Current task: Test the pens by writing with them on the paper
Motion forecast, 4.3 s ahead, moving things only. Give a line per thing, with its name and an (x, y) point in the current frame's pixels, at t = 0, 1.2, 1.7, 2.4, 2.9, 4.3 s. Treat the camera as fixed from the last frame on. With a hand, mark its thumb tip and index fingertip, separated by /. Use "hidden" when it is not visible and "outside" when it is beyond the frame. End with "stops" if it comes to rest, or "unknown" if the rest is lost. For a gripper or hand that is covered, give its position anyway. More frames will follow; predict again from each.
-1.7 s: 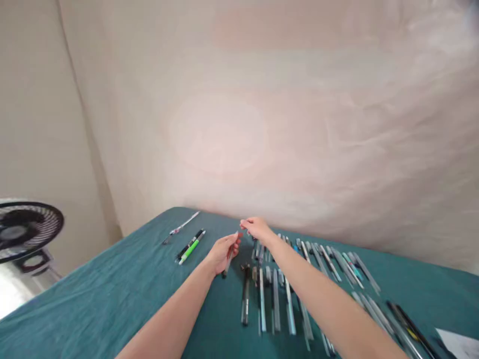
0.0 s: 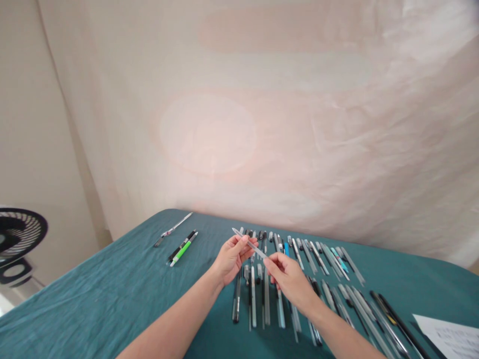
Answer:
translucent gray pen barrel: (249, 243) (249, 244) (249, 244) (249, 244) (248, 244) (221, 230)
left hand: (247, 238)/(247, 241) (247, 239)/(245, 244) (248, 240)/(244, 244) (247, 239)/(244, 244) (247, 239)/(243, 244) (220, 225)/(221, 227)

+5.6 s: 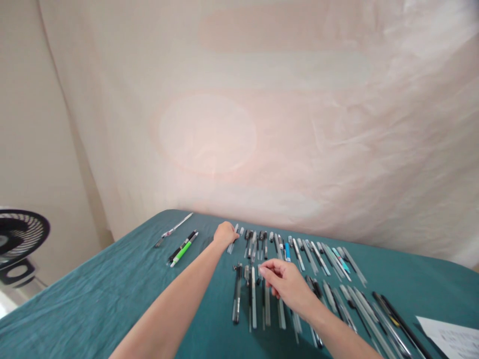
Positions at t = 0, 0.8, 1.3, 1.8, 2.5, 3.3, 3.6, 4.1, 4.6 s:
bright green pen: (183, 251) (183, 251) (183, 251) (206, 261) (261, 286) (267, 275) (267, 277) stops
right hand: (263, 269)/(260, 273) (246, 236)/(243, 235) (241, 234)/(238, 237) (252, 239)/(249, 239) (276, 248)/(273, 255) (286, 243)/(280, 242) (286, 241)/(285, 250) (288, 243)/(282, 243) (285, 243)/(280, 245)

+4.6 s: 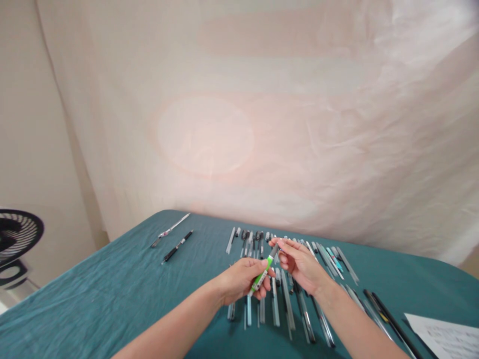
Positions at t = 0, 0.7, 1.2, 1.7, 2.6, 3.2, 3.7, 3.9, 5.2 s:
bright green pen: (261, 276) (262, 277) (261, 276) (262, 278) (256, 286) (254, 281) (254, 281) (253, 284) (252, 275)
gray pen grip with white tip: hidden hidden hidden hidden (286, 244) (282, 254) (283, 255) (288, 249) (277, 260)
left hand: (269, 260)/(275, 279) (269, 261)/(275, 279) (269, 261)/(275, 279) (270, 261)/(276, 280) (272, 272)/(272, 275) (269, 264)/(267, 267) (271, 265)/(268, 269) (270, 266)/(267, 271) (268, 261)/(269, 265)
right hand: (280, 242)/(275, 244) (279, 242)/(275, 247) (280, 243)/(275, 243) (279, 244)/(278, 250) (289, 237)/(286, 237) (278, 251)/(273, 253) (276, 252)/(273, 255) (283, 242)/(282, 248) (269, 253)/(270, 260)

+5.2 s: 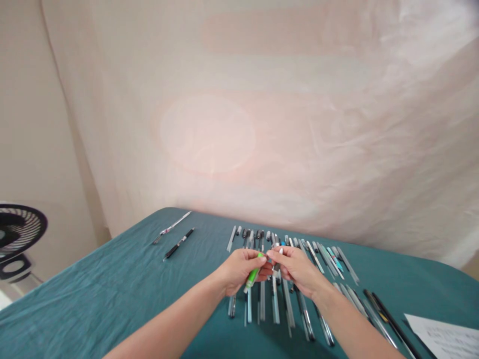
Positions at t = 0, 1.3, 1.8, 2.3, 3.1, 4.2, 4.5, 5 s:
bright green pen: (254, 273) hidden (205, 280) (201, 274) (206, 271) (212, 275) stops
gray pen grip with white tip: (278, 258) (260, 273) (228, 268) (227, 265) (225, 267) (221, 268) stops
black retractable pen: (179, 244) (179, 244) (179, 244) (179, 244) (179, 244) (179, 244) (178, 243) (224, 237)
left hand: (270, 259)/(270, 263) (220, 261)/(218, 255) (221, 266)/(220, 259) (216, 267)/(211, 275) (219, 261)/(215, 262) (205, 243)/(203, 238) (189, 236)/(185, 232) (233, 234)/(232, 235)
right hand: (270, 252)/(271, 259) (261, 261)/(258, 264) (226, 257)/(230, 256) (229, 254)/(232, 257) (228, 253)/(231, 258) (217, 354)/(215, 356) (218, 355)/(215, 358) (256, 257)/(255, 270)

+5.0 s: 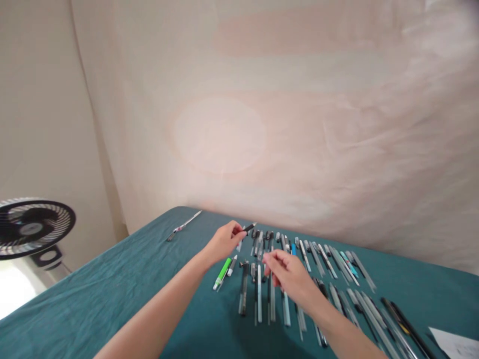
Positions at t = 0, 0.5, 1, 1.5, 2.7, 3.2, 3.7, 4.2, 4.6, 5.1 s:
black retractable pen: (236, 235) (271, 253) (270, 253) (271, 257) (273, 261) (273, 260) (272, 260) (271, 261) (270, 256) (258, 247)
small silver pen tip: hidden hidden hidden hidden hidden hidden (292, 255) (292, 250) (287, 252) (277, 259)
left hand: (243, 233)/(242, 234) (269, 260)/(268, 256) (269, 257)/(267, 262) (272, 255)/(270, 271) (273, 259)/(273, 275) (274, 259)/(273, 275) (274, 260)/(273, 275) (273, 259)/(272, 273) (272, 255)/(269, 269) (267, 255)/(265, 252)
right hand: (267, 257)/(266, 270) (285, 241)/(290, 260) (286, 242)/(288, 259) (289, 249)/(289, 260) (291, 255)/(291, 259) (291, 250)/(292, 263) (293, 256)/(292, 255) (296, 251)/(293, 252) (290, 255)/(290, 257) (281, 261)/(280, 258)

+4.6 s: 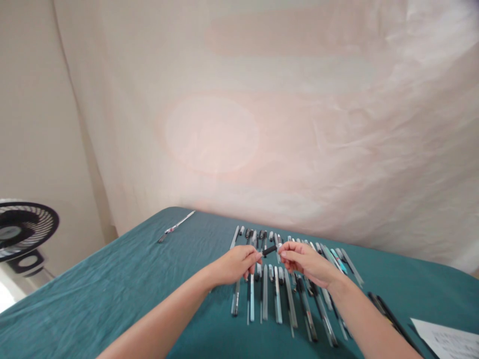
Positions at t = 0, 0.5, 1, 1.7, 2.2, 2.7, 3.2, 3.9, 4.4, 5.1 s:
black retractable pen: (260, 255) (249, 246) (250, 255) (221, 236) (216, 238) (211, 241) (206, 243) (228, 251) (221, 260) (229, 255)
small silver pen tip: (279, 251) (269, 258) (266, 262) (263, 264) (244, 259) (215, 254) (214, 255) hidden hidden hidden
black ink refill: hidden hidden hidden hidden hidden hidden hidden hidden (263, 231) (245, 248)
left hand: (264, 254)/(261, 268) (259, 254)/(258, 251) (269, 261)/(265, 267) (232, 239)/(229, 246) unknown
right hand: (282, 254)/(282, 256) (273, 260)/(272, 257) (268, 262)/(271, 262) (266, 261)/(268, 261) (245, 261)/(245, 260) (217, 257)/(219, 255) (224, 245)/(224, 250) (249, 235)/(247, 235) (281, 218)/(280, 221) (247, 237)/(246, 241)

